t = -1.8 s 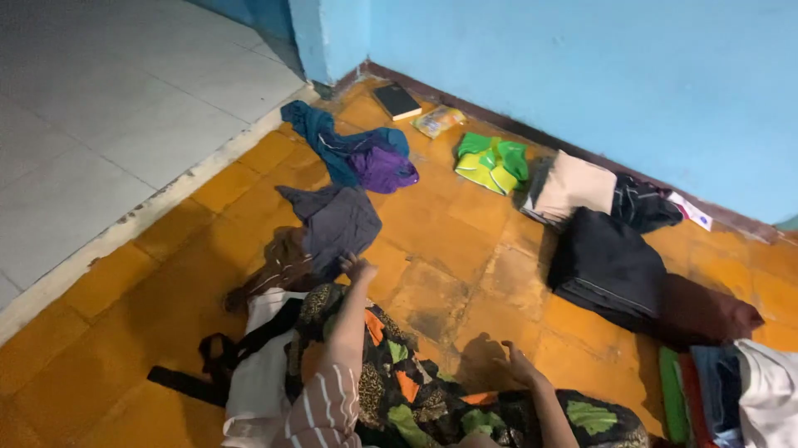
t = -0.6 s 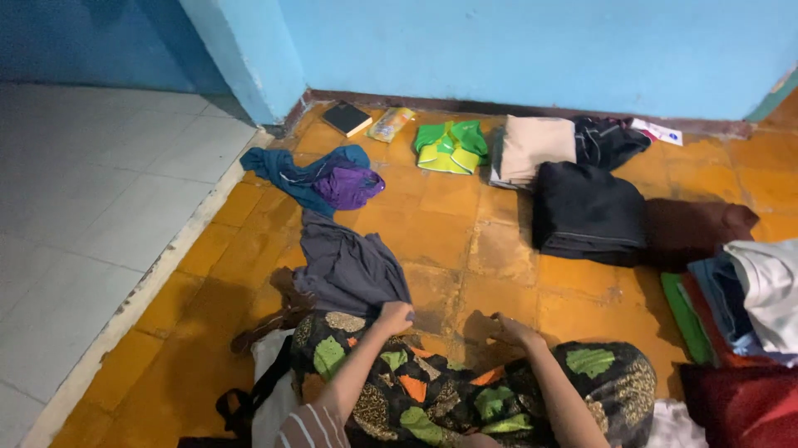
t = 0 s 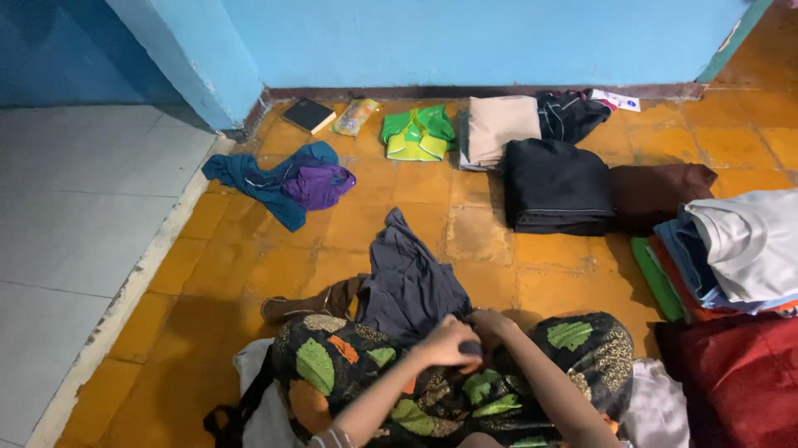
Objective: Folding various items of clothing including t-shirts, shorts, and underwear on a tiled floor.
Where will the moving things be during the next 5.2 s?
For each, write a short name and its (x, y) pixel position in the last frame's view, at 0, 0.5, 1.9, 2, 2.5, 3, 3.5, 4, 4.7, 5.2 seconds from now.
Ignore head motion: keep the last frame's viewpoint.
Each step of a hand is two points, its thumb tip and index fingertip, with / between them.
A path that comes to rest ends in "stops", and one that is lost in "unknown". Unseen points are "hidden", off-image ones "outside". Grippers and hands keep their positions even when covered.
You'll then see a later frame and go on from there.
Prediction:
dark gray t-shirt: (411, 289) (415, 297) (456, 279) (458, 280) (459, 283) (469, 270) (444, 291) (449, 312) (433, 287) (392, 248)
brown socks: (318, 302) (304, 311) (249, 343) stops
left hand: (479, 359)/(478, 344) (366, 302)/(355, 281) (425, 325)/(423, 300) (434, 342)/(433, 313) (463, 348)/(454, 343) (395, 270)/(392, 260) (327, 261)/(324, 256) (373, 307)/(362, 301) (355, 267)/(341, 262) (255, 214)/(262, 205)
right hand: (477, 347)/(463, 328) (481, 326)/(478, 325) (527, 258)/(530, 265) (521, 259)/(526, 265) (523, 261)/(532, 259) (544, 252)/(552, 251) (531, 256)/(526, 264) (480, 314)/(472, 311) (494, 247)/(497, 247) (512, 218)/(493, 193)

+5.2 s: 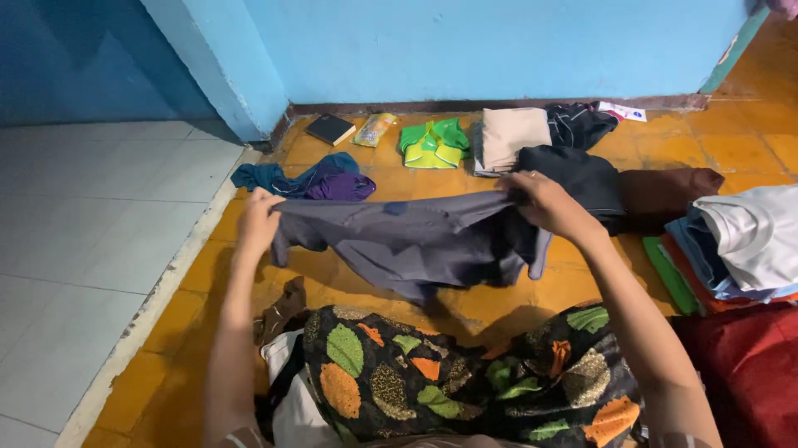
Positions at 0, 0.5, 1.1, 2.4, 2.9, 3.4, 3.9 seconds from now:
dark gray t-shirt: (409, 239) (391, 231) (326, 192) (441, 233) (435, 238) (442, 270) (460, 266)
left hand: (280, 210)/(287, 201) (235, 221)/(238, 217) (235, 226)/(227, 219) (384, 293)/(377, 273) (367, 283)/(363, 271) (351, 309)/(345, 297) (340, 279)/(330, 263)
right hand: (520, 209)/(503, 185) (480, 161)/(476, 155) (457, 61)/(452, 64) (521, 317)/(518, 304) (530, 287)/(533, 282) (577, 326)/(557, 301) (542, 244)/(554, 220)

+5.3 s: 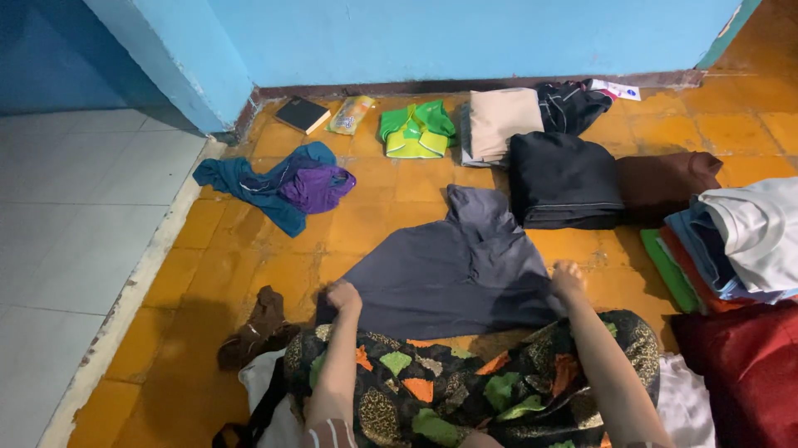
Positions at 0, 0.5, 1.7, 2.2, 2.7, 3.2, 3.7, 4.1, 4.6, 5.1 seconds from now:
dark gray t-shirt: (443, 274) (438, 276) (448, 290) (452, 294) (463, 295) (470, 305) (452, 298) (442, 283) (439, 299) (429, 305)
left hand: (347, 284)/(340, 283) (365, 307)/(337, 291) (374, 298)/(370, 287) (398, 305)/(387, 287) (410, 330)/(404, 319) (411, 305)/(414, 300) (354, 279)/(353, 273) (345, 255)/(342, 245) (329, 291)/(330, 281) (330, 268)/(340, 260)
right hand: (554, 277)/(562, 268) (525, 292)/(530, 283) (509, 295)/(510, 275) (504, 294)/(505, 280) (503, 291)/(502, 278) (461, 267)/(461, 264) (502, 218)/(508, 207) (530, 208)/(532, 207) (547, 302)/(538, 290) (541, 320)/(542, 306)

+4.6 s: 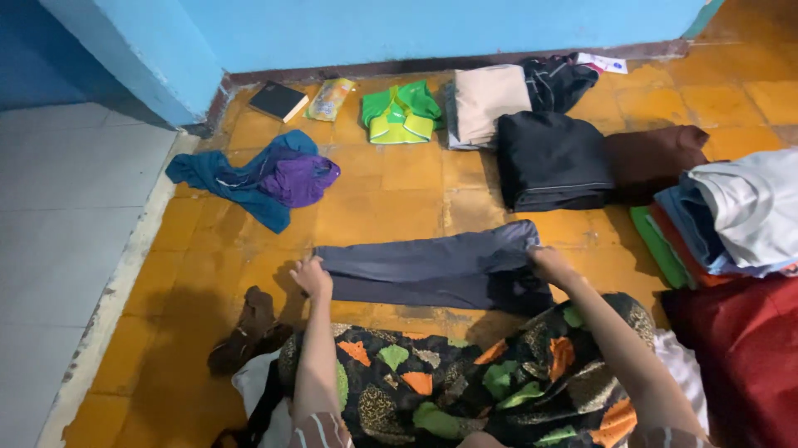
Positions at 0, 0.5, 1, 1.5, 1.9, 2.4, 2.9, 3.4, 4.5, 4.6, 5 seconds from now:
dark gray t-shirt: (430, 270) (421, 276) (425, 274) (424, 270) (429, 275) (431, 267) (440, 269) (468, 269) (484, 271) stops
left hand: (320, 269)/(320, 259) (320, 246)/(329, 238) (302, 255)/(316, 249) (296, 261)/(300, 264) (328, 267)/(328, 270) (321, 268)/(321, 255) (349, 251)/(352, 249) (450, 296)/(441, 290) (421, 266)/(400, 257) stops
right hand: (535, 266)/(526, 255) (530, 283)/(531, 269) (524, 298)/(517, 284) (502, 254)/(503, 228) (496, 313)/(488, 277) (501, 299)/(491, 266) (504, 301)/(491, 270) (502, 299)/(492, 269) (457, 284)/(472, 270) (457, 278)/(478, 265) (460, 272)/(472, 273)

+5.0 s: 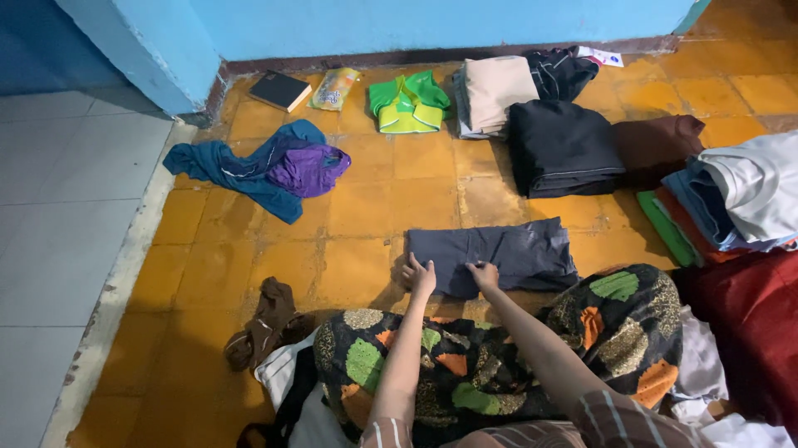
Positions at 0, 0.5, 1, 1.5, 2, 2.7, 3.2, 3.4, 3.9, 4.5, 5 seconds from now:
dark gray t-shirt: (490, 258) (490, 256) (488, 255) (491, 255) (488, 254) (491, 257) (487, 262) (475, 265) (467, 260) (467, 258) (475, 262)
left hand: (433, 257)/(406, 246) (434, 259)/(409, 248) (435, 266)/(410, 248) (434, 274)/(413, 247) (432, 276)/(410, 249) (430, 251)/(428, 253) (426, 247)/(427, 250) (429, 247)/(433, 244) (446, 250)/(451, 247) (448, 251)/(438, 231) (465, 276)/(458, 252)
right hand: (465, 262)/(476, 263) (471, 251)/(481, 246) (463, 232)/(468, 226) (478, 260)/(495, 234) (472, 217)/(482, 195) (458, 266)/(464, 252) (443, 276)/(446, 257) (437, 267)/(438, 254) (446, 237)/(442, 238) (485, 239)/(480, 244) (498, 248)/(494, 251)

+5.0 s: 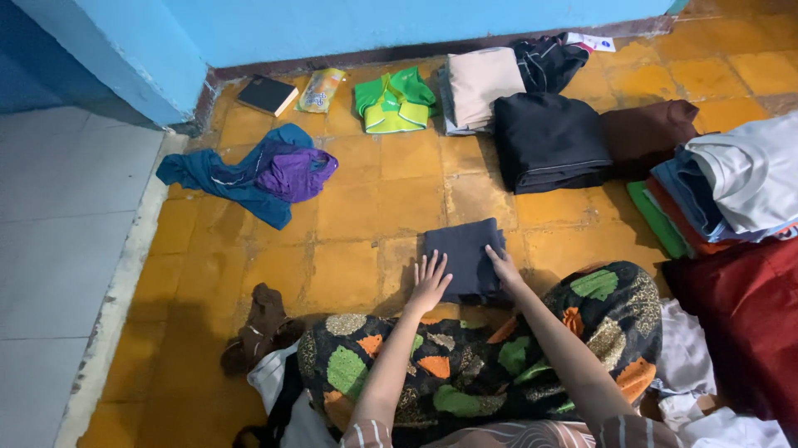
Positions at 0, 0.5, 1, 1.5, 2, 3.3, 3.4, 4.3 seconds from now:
dark gray t-shirt: (464, 260) (455, 267) (451, 266) (449, 265) (448, 263) (456, 252) (457, 251) (446, 271)
left hand: (453, 275)/(446, 251) (447, 289)/(442, 265) (447, 289)/(440, 267) (445, 288)/(438, 265) (445, 288)/(437, 265) (455, 275)/(444, 260) (454, 275)/(445, 260) (423, 295)/(438, 275)
right hand: (487, 245)/(484, 247) (481, 256)/(499, 256) (470, 257)/(490, 264) (462, 263)/(480, 269) (460, 264)/(486, 258) (469, 254)/(474, 256) (470, 254)/(476, 254) (447, 315)/(443, 287)

